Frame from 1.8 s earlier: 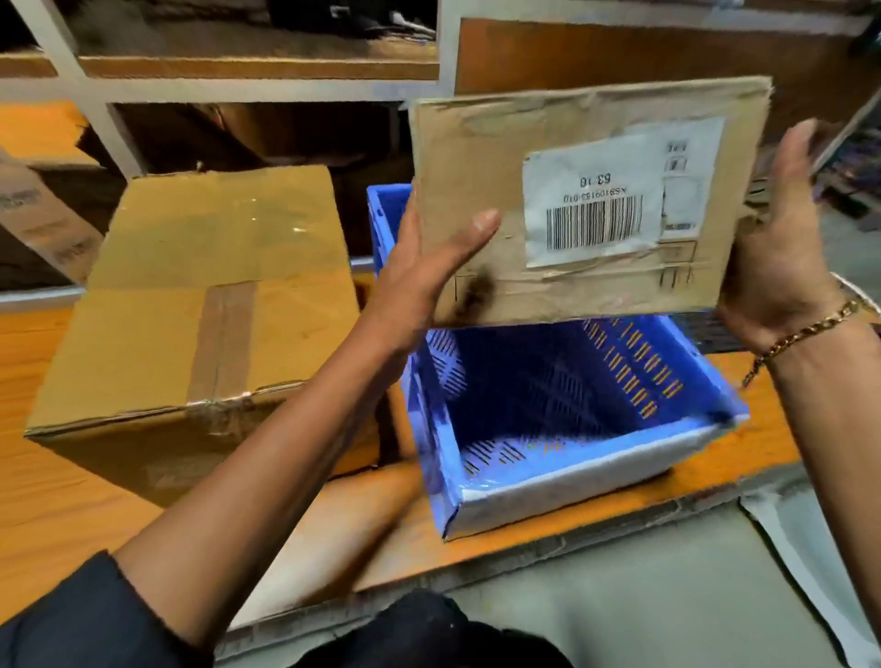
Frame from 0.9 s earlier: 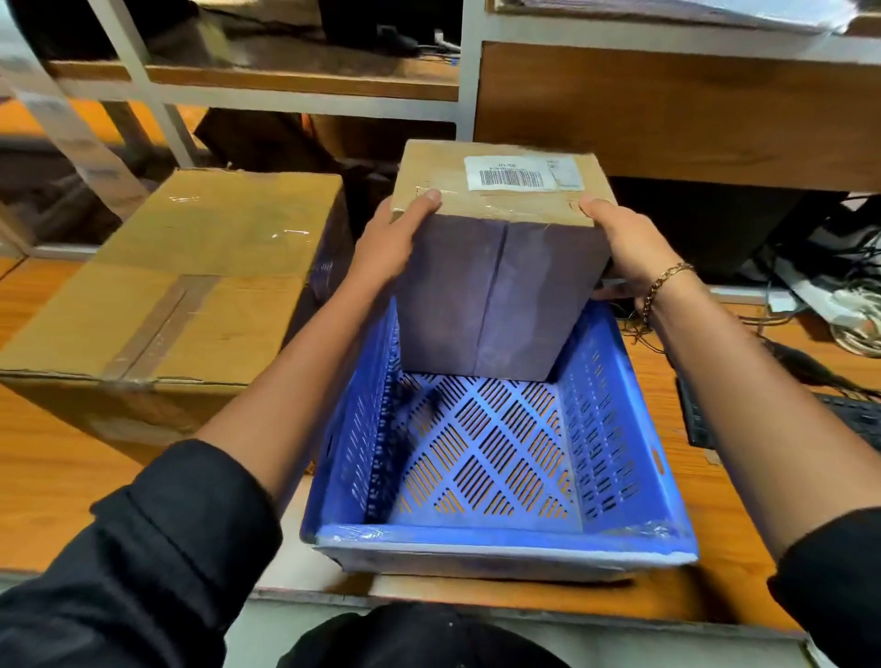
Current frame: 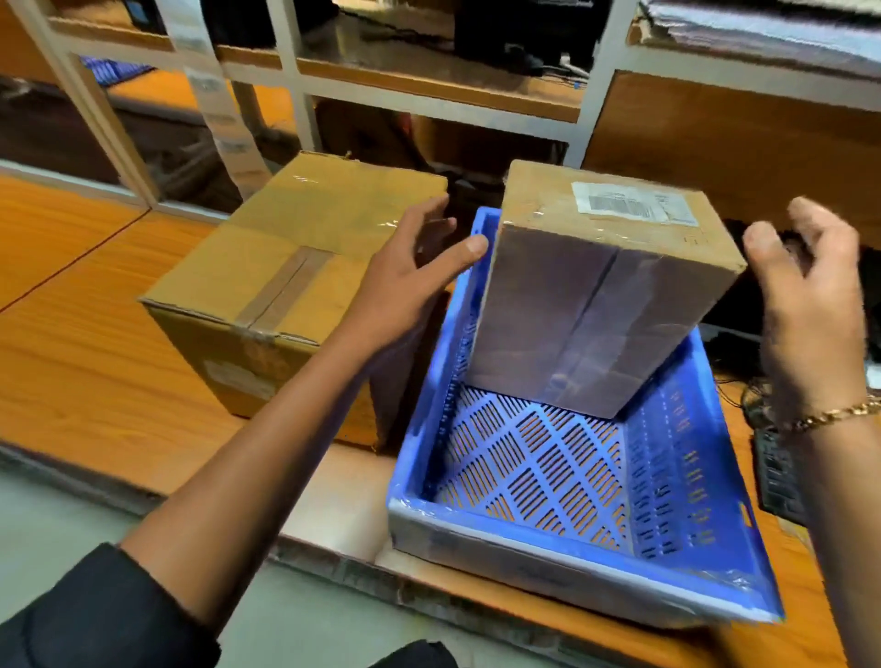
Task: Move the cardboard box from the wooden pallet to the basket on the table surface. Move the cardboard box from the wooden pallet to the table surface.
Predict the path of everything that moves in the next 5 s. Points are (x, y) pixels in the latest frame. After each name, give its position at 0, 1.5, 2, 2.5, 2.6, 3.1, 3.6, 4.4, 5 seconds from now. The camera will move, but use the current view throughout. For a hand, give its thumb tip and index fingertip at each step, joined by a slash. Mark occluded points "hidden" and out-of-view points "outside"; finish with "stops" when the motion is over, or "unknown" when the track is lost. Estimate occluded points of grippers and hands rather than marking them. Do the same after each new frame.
right hand: (761, 222)/(798, 197) outside outside outside outside outside outside outside outside

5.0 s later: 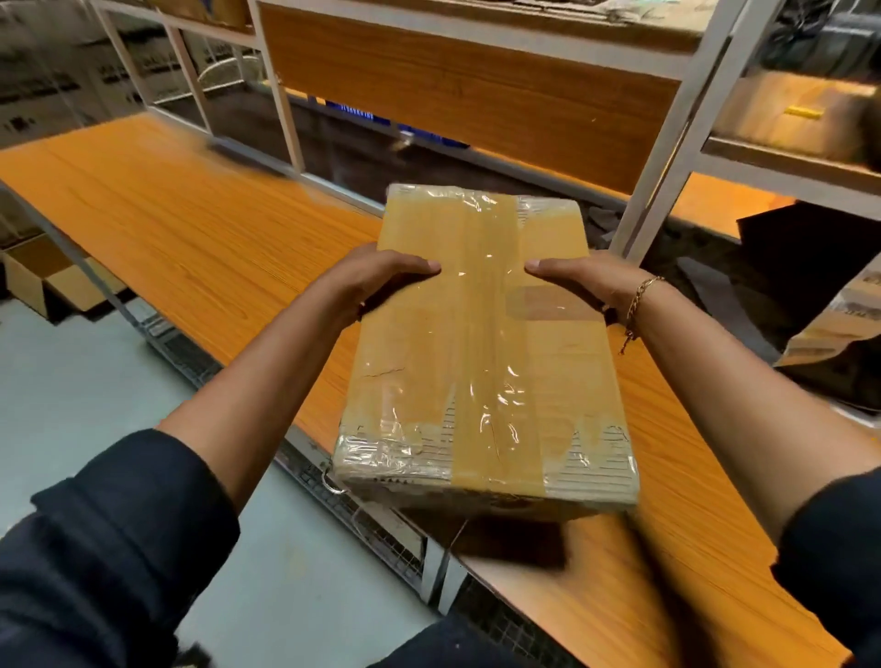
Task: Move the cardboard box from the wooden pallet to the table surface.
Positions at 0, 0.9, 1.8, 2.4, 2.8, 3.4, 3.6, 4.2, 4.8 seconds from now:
large brown taped cardboard box: (485, 351) (470, 279) (458, 369) (461, 362) (461, 359) (479, 223) (475, 263) (479, 323) (417, 364)
left hand: (444, 274)/(423, 272) (403, 322)/(372, 310) (381, 394)/(381, 392) (416, 354)/(388, 341) (420, 297)/(398, 296) (319, 170)/(366, 192) (415, 300)/(387, 273) (346, 336)/(375, 335) (327, 519)/(348, 519)
right hand: (526, 267)/(549, 278) (539, 325)/(561, 297) (564, 405)/(548, 371) (506, 359)/(534, 327) (484, 294)/(525, 283) (645, 160)/(579, 187) (559, 294)/(561, 266) (548, 368)/(574, 311) (452, 436)/(434, 358)

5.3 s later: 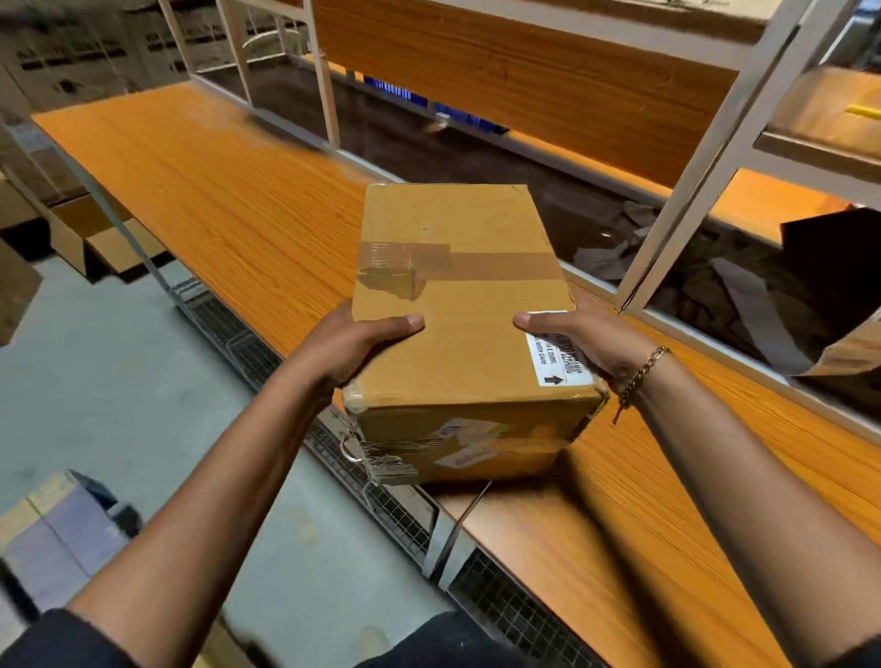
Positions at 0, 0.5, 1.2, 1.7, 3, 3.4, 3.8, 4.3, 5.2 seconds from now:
large brown taped cardboard box: (465, 333) (473, 355) (476, 293) (512, 212) (483, 332) (483, 332) (485, 332) (484, 234) (497, 262)
left hand: (429, 319)/(403, 290) (424, 288)/(408, 293) (431, 227)/(398, 213) (415, 294)/(402, 255) (444, 315)/(417, 292) (446, 299)/(423, 303) (445, 228)/(413, 245) (404, 164)/(395, 156) (437, 295)/(414, 284)
right hand: (513, 327)/(519, 307) (515, 296)/(522, 300) (521, 220)/(540, 216) (596, 301)/(603, 261) (528, 311)/(542, 298) (520, 302)/(539, 290) (513, 225)/(535, 248) (637, 144)/(583, 164) (561, 298)/(576, 278)

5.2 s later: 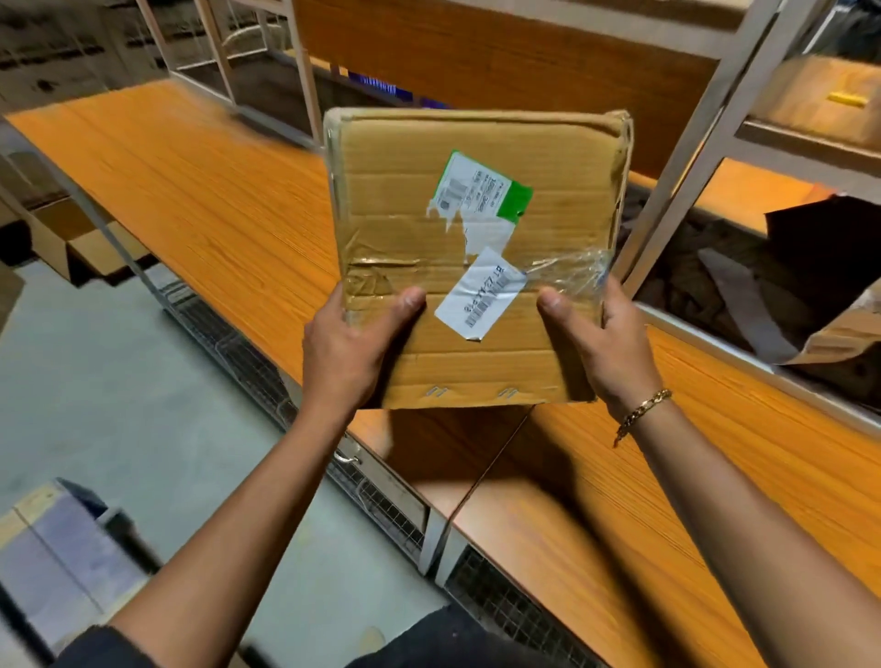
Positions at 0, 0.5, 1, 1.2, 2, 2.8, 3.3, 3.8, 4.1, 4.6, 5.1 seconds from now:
large brown taped cardboard box: (478, 259) (481, 310) (470, 309) (436, 333) (452, 213) (489, 209) (485, 286) (486, 332) (488, 335) (487, 295) (524, 203)
left hand: (417, 293)/(394, 283) (326, 301)/(386, 318) (337, 414)/(370, 432) (320, 391)/(350, 397) (393, 257)/(362, 223) (311, 169)/(388, 186) (429, 338)/(380, 302) (363, 351)/(384, 362) (423, 291)/(384, 293) (437, 236)/(413, 231) (442, 282)/(430, 240)
right hand: (543, 294)/(558, 273) (541, 372)/(558, 334) (502, 400)/(483, 324) (473, 372)/(469, 319) (517, 240)/(548, 206) (673, 208)/(610, 197) (571, 338)/(593, 300) (591, 378)/(574, 357) (559, 300)/(566, 300) (525, 235)/(552, 237) (619, 276)/(626, 247)

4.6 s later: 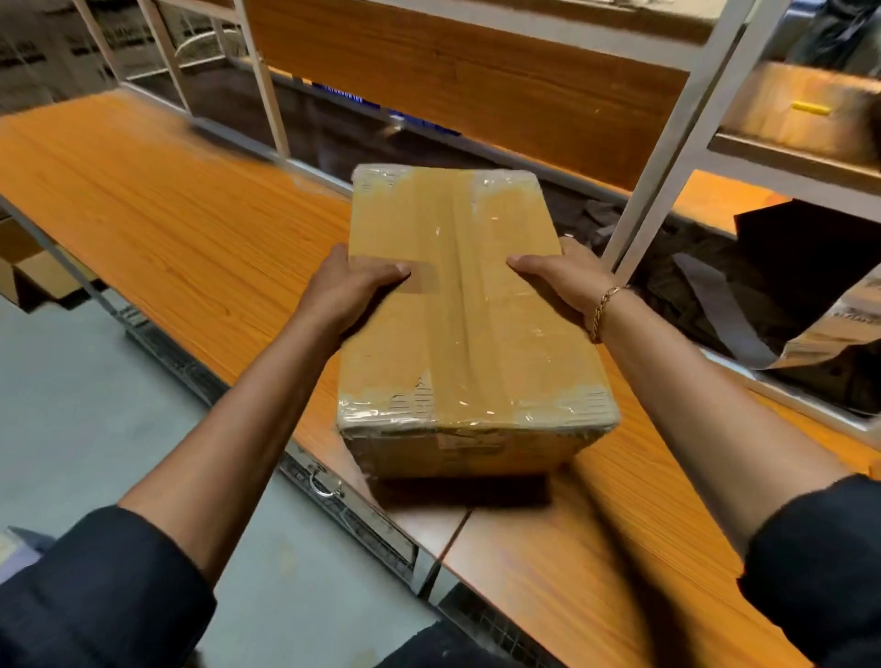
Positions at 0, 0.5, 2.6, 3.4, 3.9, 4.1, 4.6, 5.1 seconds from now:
large brown taped cardboard box: (468, 322) (503, 233) outside outside outside outside outside hidden
left hand: (411, 265)/(386, 258) (418, 327)/(403, 275) outside outside outside outside outside outside
right hand: (504, 259)/(532, 257) (606, 308)/(611, 274) unknown

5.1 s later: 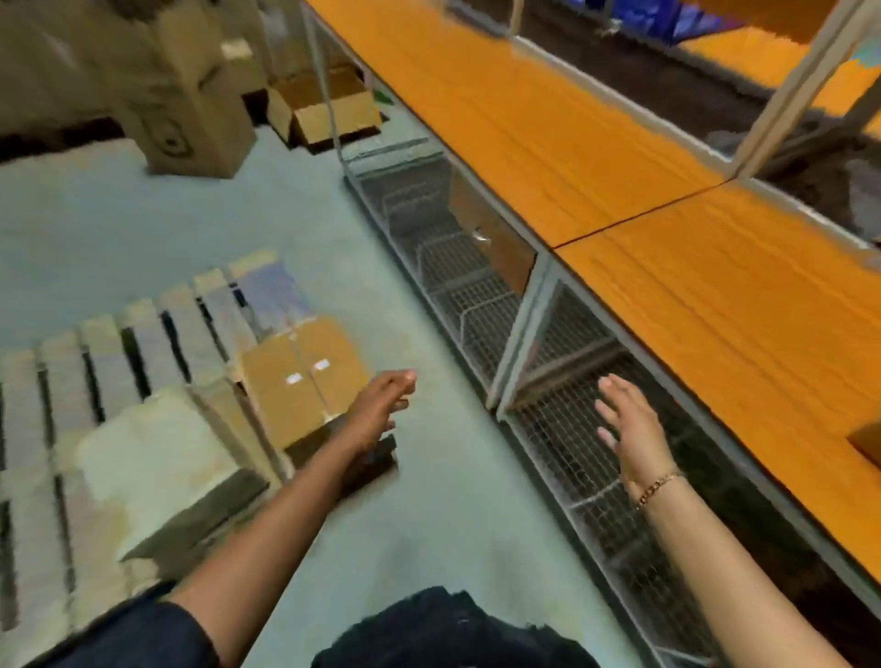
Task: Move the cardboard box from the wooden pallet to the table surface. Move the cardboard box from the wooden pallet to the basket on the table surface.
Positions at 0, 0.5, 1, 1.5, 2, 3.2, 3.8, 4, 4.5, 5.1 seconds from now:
pale whitish taped cardboard box: (168, 475) (168, 475) (161, 459) (181, 404) (371, 187) (615, 181) (613, 178) (654, 72) (645, 110) (622, 165)
left hand: (421, 372)/(420, 382) outside/(15, 548) (87, 497)/(79, 523) (123, 447)/(109, 446) (306, 219)/(295, 202) (590, 155)/(558, 138) (612, 107)/(585, 118) (623, 3)/(607, 20) (614, 101)/(590, 80) (606, 121)/(573, 123)
right hand: (602, 380)/(602, 374) (239, 379)/(254, 375) (198, 422)/(222, 414) (200, 392)/(234, 372) (410, 213)/(439, 191) (641, 168)/(680, 168) (658, 127)/(667, 140) outside/(742, 47) (679, 112)/(707, 102) (663, 153)/(682, 158)

